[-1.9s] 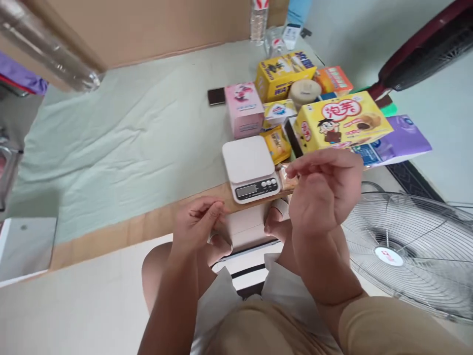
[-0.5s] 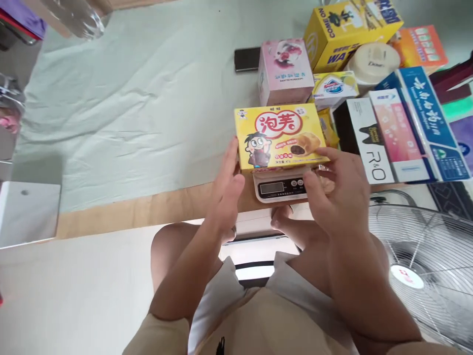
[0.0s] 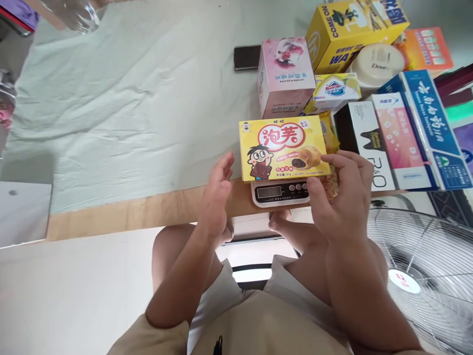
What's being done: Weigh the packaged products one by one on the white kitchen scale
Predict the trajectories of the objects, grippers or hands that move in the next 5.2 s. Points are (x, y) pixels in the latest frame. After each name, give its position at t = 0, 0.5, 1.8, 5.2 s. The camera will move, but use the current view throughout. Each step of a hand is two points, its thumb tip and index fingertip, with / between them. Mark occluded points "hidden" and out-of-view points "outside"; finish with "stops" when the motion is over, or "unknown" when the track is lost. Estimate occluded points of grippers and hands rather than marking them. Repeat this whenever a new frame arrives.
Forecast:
yellow cream puff box: (284, 148) (242, 149) outside hidden
silver and black R&O toothpaste box: (370, 146) (370, 146) hidden (418, 131)
left hand: (226, 177)/(230, 153) (200, 191)/(206, 145) outside unknown
right hand: (307, 181)/(316, 159) (282, 185)/(300, 143) outside outside/(437, 159)

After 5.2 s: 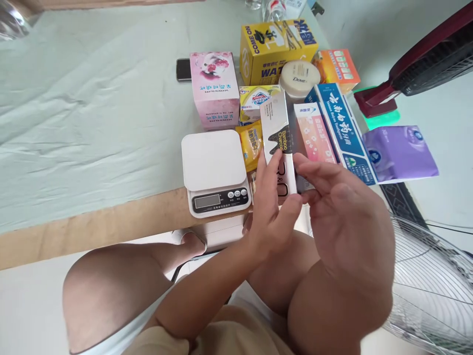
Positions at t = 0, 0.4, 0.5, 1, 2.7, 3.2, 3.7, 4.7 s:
silver and black R&O toothpaste box: (278, 146) (211, 164) (195, 175) (183, 171) (89, 199) (98, 193) (88, 204) (96, 197)
right hand: (327, 178)/(306, 171) (253, 199)/(250, 168) (224, 201)/(229, 171) (216, 188)/(227, 167) (108, 238)/(106, 201) unknown

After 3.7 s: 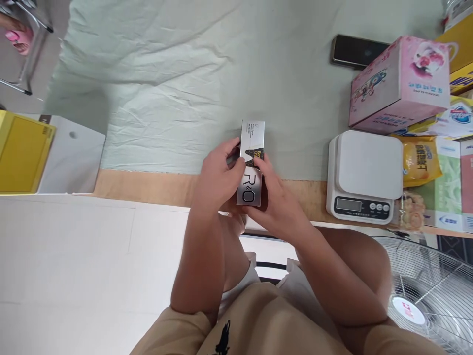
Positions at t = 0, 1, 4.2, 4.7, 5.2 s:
blue Yunnan Baiyao toothpaste box: outside outside hidden (383, 147) (378, 161)
left hand: (241, 161)/(254, 141) (288, 133)/(295, 141) (378, 172)/(358, 149) (392, 188)/(382, 176) (196, 132)/(208, 137)
right hand: (245, 207)/(248, 159) (331, 205)/(351, 158) unknown

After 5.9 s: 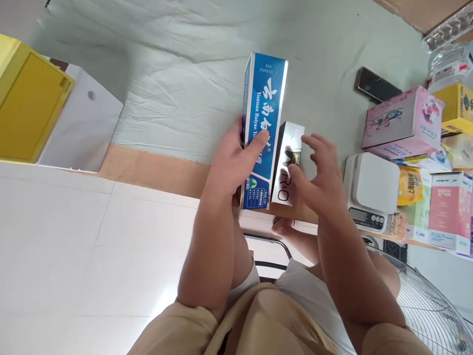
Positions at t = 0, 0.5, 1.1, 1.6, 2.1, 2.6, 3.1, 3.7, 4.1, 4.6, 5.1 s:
blue Yunnan Baiyao toothpaste box: (262, 130) (269, 151) (262, 153) (265, 151) (269, 145) stops
pink toothpaste box: (450, 210) (450, 210) (450, 210) (450, 210) (450, 210) outside outside (399, 178) (399, 175) (405, 180) (333, 172)
left hand: (267, 124)/(264, 123) (269, 137)/(273, 139) (261, 142)/(262, 112) (265, 138)/(255, 100) outside outside outside (403, 214)/(389, 186) (398, 214)/(386, 186) (407, 221)/(388, 190) (348, 214)/(358, 189)
right hand: (288, 168)/(296, 141) (286, 181)/(287, 156) (281, 182)/(281, 156) (280, 182)/(283, 153) outside (451, 224)/(468, 221) outside (393, 205)/(404, 199) (389, 208)/(403, 198) (395, 208)/(410, 202) (331, 200)/(332, 190)

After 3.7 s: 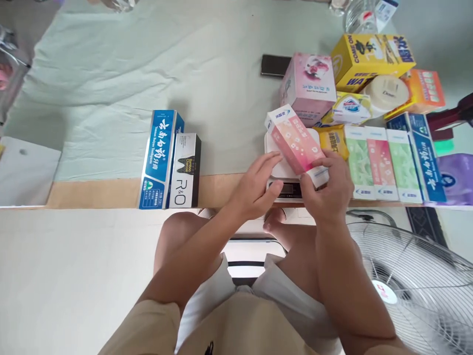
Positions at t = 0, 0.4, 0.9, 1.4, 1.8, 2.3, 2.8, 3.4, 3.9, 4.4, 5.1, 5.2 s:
pink toothpaste box: (297, 146) (295, 143) (296, 147) (225, 160) (219, 159) (207, 168) (207, 169) (207, 171) (209, 168) stops
green toothpaste box: (359, 162) (359, 162) (359, 162) (359, 162) (359, 162) (359, 162) (359, 162) (359, 162) (359, 162) (359, 162) (359, 162) (366, 155)
left hand: (281, 182)/(284, 157) (278, 182)/(282, 158) (270, 188)/(274, 162) (169, 196)/(169, 172) (177, 196)/(174, 174) (179, 208)/(187, 176) (172, 206)/(185, 177) (176, 202)/(182, 179) (177, 202)/(187, 179) (304, 227)/(305, 190) (405, 170)/(385, 161) (401, 172)/(383, 160)
right hand: (303, 174)/(309, 165) (300, 179)/(309, 165) (300, 177)/(310, 167) (233, 186)/(230, 176) (212, 198)/(214, 178) (211, 204)/(207, 186) (212, 207)/(206, 188) (215, 203)/(207, 189) (214, 205)/(209, 189) (377, 189)/(366, 188) (399, 195)/(397, 193) (407, 195)/(403, 193)

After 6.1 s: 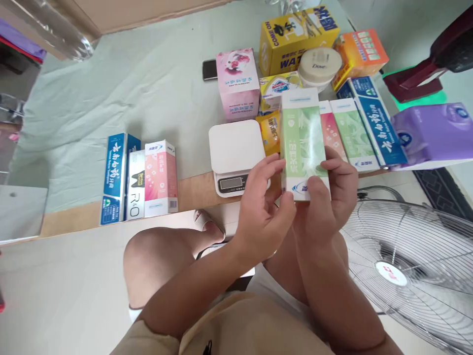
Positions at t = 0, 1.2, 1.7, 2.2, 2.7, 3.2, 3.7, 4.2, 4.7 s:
green toothpaste box: (304, 144) (234, 148) (229, 143) (227, 144) (147, 163) (131, 185) (127, 185) (117, 188) (117, 188)
left hand: (289, 192)/(286, 163) (221, 198)/(221, 175) (218, 200)/(219, 175) (221, 205)/(224, 168) (96, 207)/(105, 191) (119, 203)/(118, 186) (109, 201)/(124, 189) (82, 207)/(109, 196) (138, 247)/(152, 235)
right hand: (308, 181)/(315, 168) (230, 179)/(236, 163) (227, 172)/(232, 158) (227, 177)/(229, 161) (149, 197)/(151, 182) (133, 222)/(129, 198) (140, 227)/(133, 200) (137, 226)/(129, 196) (202, 341)/(207, 337)

